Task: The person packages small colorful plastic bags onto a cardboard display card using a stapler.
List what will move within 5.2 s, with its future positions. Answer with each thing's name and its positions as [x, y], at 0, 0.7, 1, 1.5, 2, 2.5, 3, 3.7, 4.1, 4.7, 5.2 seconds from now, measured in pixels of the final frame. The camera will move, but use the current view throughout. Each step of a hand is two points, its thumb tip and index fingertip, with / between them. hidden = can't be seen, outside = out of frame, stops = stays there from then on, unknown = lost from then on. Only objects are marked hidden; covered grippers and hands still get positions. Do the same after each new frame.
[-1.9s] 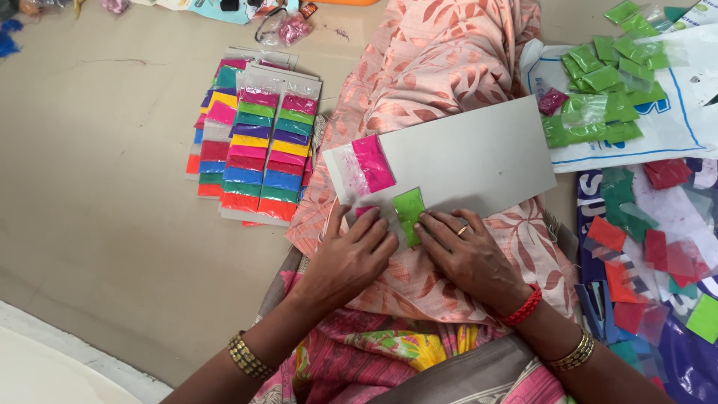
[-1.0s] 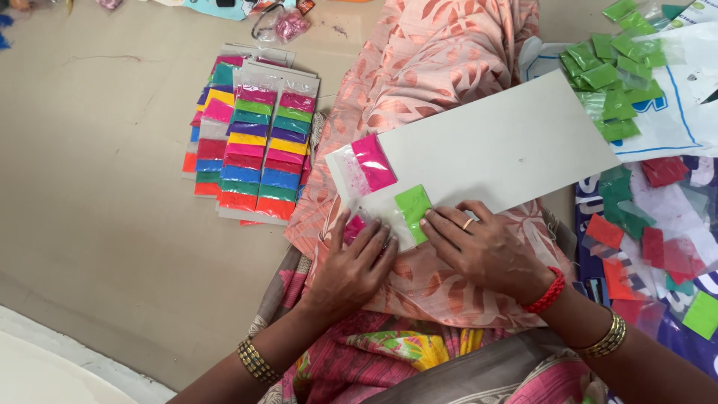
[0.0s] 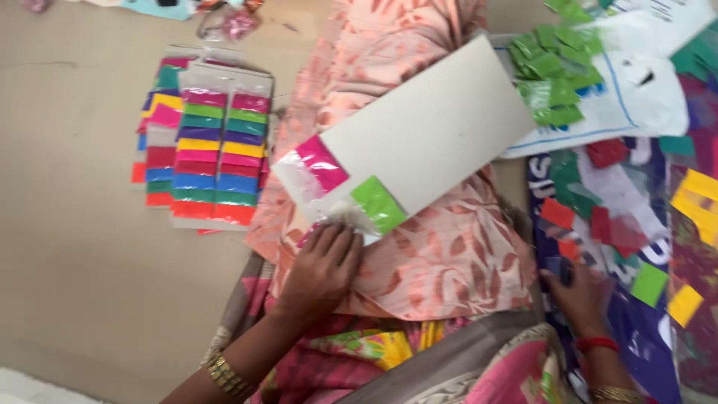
grey cardboard display card: [406, 138] [398, 144] [395, 148] [389, 152] [390, 156] [362, 157] [364, 156] [361, 155] [363, 161] [360, 152] [360, 151]
blue stapler: [564, 273] [414, 271] [422, 268] [394, 273] [425, 263] [390, 199] [384, 197] [380, 196] [424, 269] [386, 200] [372, 202]
green powder packet: [377, 204] [373, 208] [372, 209] [368, 208] [367, 209] [369, 204] [372, 202] [367, 202] [371, 210] [367, 199] [362, 199]
right hand: [545, 271]/[562, 261] [421, 257]/[408, 267] [424, 265]/[419, 279] [402, 243]/[394, 276] [424, 255]/[419, 257] [385, 210]/[401, 188] [383, 211]/[402, 189] [378, 208]/[404, 187] [430, 247]/[428, 230] [389, 216]/[403, 178] [373, 217]/[396, 178]

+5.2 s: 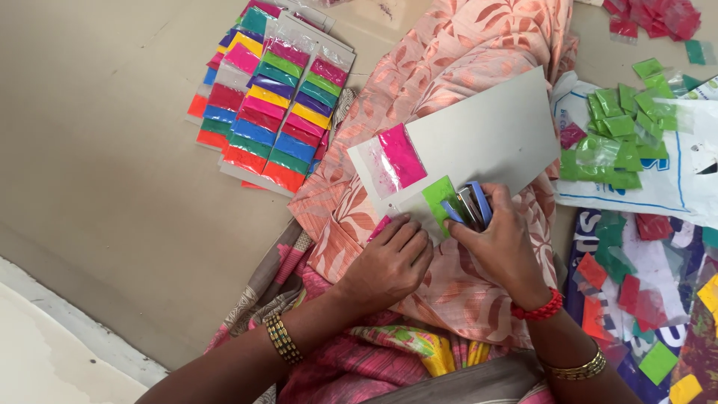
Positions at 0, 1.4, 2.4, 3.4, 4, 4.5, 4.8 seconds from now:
grey cardboard display card: [458, 155] [494, 143] [469, 149] stops
blue stapler: [469, 210] [470, 208] [505, 242] [499, 233] [497, 230] [509, 237] [506, 245]
dark magenta powder packet: [380, 228] [439, 219] [432, 219] stops
left hand: [421, 263]/[425, 241] [432, 248]/[429, 219] stops
right hand: [448, 223]/[479, 191] [456, 224]/[473, 196] [482, 229]/[483, 228] [471, 228]/[484, 218] [471, 226]/[483, 216] [479, 228]/[493, 222] [481, 230]/[484, 227]

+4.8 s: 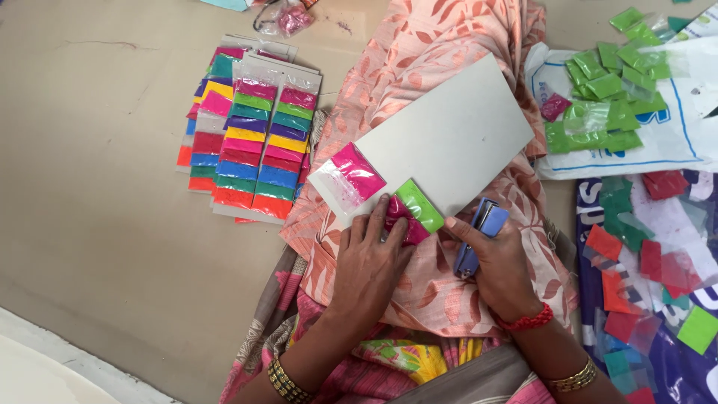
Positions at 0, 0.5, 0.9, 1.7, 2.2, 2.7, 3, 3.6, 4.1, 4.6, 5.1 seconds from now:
grey cardboard display card: [424, 149] [422, 152] [421, 154] [427, 154] [422, 158] [420, 164] [421, 165] [412, 168] [416, 170] [418, 171] [432, 178]
blue stapler: [480, 233] [469, 230] [467, 231] [472, 230] [474, 229] [502, 274] [477, 288] [445, 277] [436, 261] stops
green powder packet: [420, 205] [419, 206] [416, 203] [418, 210] [416, 211] [412, 211] [415, 211] [405, 209] [410, 214] [412, 215] [430, 216]
dark magenta powder packet: [405, 221] [406, 222] [393, 225] [367, 231] [366, 232] [359, 228] [361, 229] [355, 229] [360, 242] [361, 241] [372, 257]
left hand: [411, 251]/[401, 218] [414, 252]/[402, 215] [423, 247]/[416, 222] [400, 272]/[401, 240] [401, 273]/[401, 244] [394, 268]/[395, 245] [394, 273]/[398, 248] [391, 269]/[393, 244] [396, 282]/[400, 256] [397, 286]/[402, 262] [401, 269]/[397, 254]
right hand: [452, 223]/[457, 218] [437, 224]/[458, 214] [437, 224]/[458, 212] [440, 221]/[463, 208] [442, 223]/[462, 205] [494, 245]/[484, 261] [470, 263]/[451, 279] [458, 297]/[421, 258] [417, 242]/[421, 266] [417, 242]/[421, 261] [417, 248]/[420, 254]

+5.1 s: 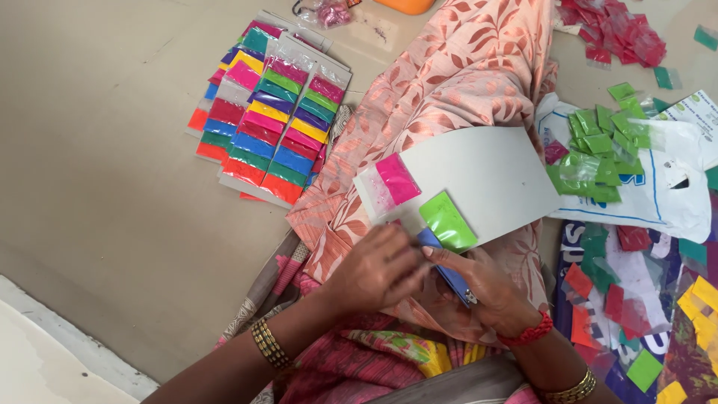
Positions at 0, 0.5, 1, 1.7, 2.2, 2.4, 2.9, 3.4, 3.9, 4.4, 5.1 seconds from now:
grey cardboard display card: [460, 185] [465, 189] [463, 189] [466, 192] [467, 188] [483, 188] [476, 187] [482, 184] [503, 176] [460, 199] [465, 177]
blue stapler: [447, 267] [444, 268] [442, 268] [448, 271] [450, 260] [445, 260] [435, 263] [437, 266] [441, 269] [469, 286] [472, 281]
green powder packet: [448, 221] [448, 224] [447, 223] [451, 223] [462, 215] [456, 217] [445, 223] [446, 224] [448, 227] [444, 232] [454, 231]
dark magenta powder packet: [392, 250] [401, 267] [401, 267] [401, 267] [404, 258] [401, 258] [394, 260] [394, 261] [395, 260] [394, 259] hidden
left hand: [420, 265]/[418, 250] [424, 225]/[428, 199] [424, 224]/[429, 200] [427, 237]/[428, 205] [433, 231]/[434, 196] [430, 230]/[431, 201] [420, 236]/[423, 208] [421, 237]/[421, 210] [422, 242]/[422, 214] [411, 226]/[420, 212] [423, 237]/[429, 215]
right hand: [432, 249]/[430, 257] [426, 253]/[423, 247] [426, 254]/[423, 246] [427, 254]/[423, 247] [433, 249]/[432, 241] [431, 249]/[426, 235] [424, 251]/[417, 236] [423, 249]/[416, 238] [430, 257]/[420, 246] [464, 299]/[473, 263] [472, 244]/[477, 221]

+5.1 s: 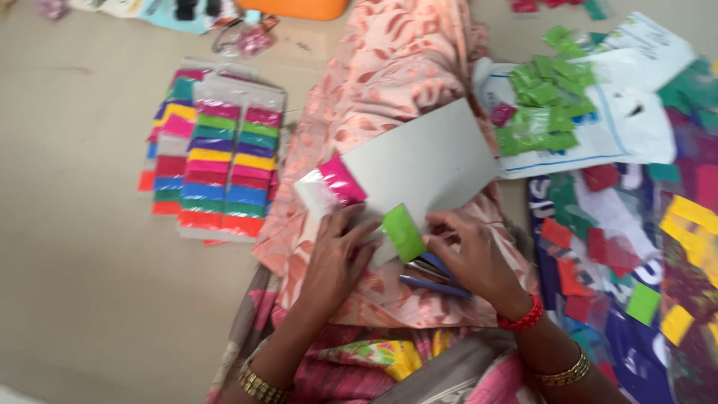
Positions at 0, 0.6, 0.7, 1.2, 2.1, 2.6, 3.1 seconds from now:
grey cardboard display card: [401, 177] [387, 173] [381, 175] [384, 172] [386, 173] [367, 179] [366, 174]
blue stapler: [434, 276] [437, 268] [458, 268] [574, 281] [567, 315] [572, 316] [602, 302]
green powder packet: [403, 232] [391, 233] [390, 234] [391, 233] [393, 233] [377, 235] [360, 235]
left hand: [374, 246]/[375, 222] [369, 240]/[368, 218] [366, 239]/[366, 218] [364, 240]/[367, 218] [364, 238]/[368, 220] [340, 235]/[342, 221] [330, 205]/[331, 194]
right hand: [425, 240]/[428, 216] [434, 288]/[438, 240] [452, 290]/[455, 245] [557, 287]/[554, 276] [552, 320]/[556, 308] [574, 312]/[568, 304] [615, 306]/[597, 300]

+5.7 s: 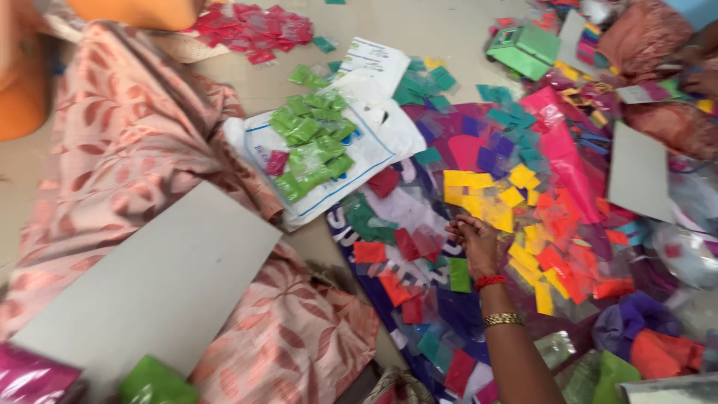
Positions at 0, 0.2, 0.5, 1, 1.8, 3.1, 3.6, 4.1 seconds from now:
grey cardboard display card: hidden hidden [147, 327] [134, 349] [151, 348] stops
right hand: [464, 222]/[459, 217] [439, 233]/[434, 228] [365, 260]/[358, 253] outside/[168, 380] outside/[167, 379] outside/[161, 380] [171, 399]/[156, 375] [173, 397]/[154, 376]

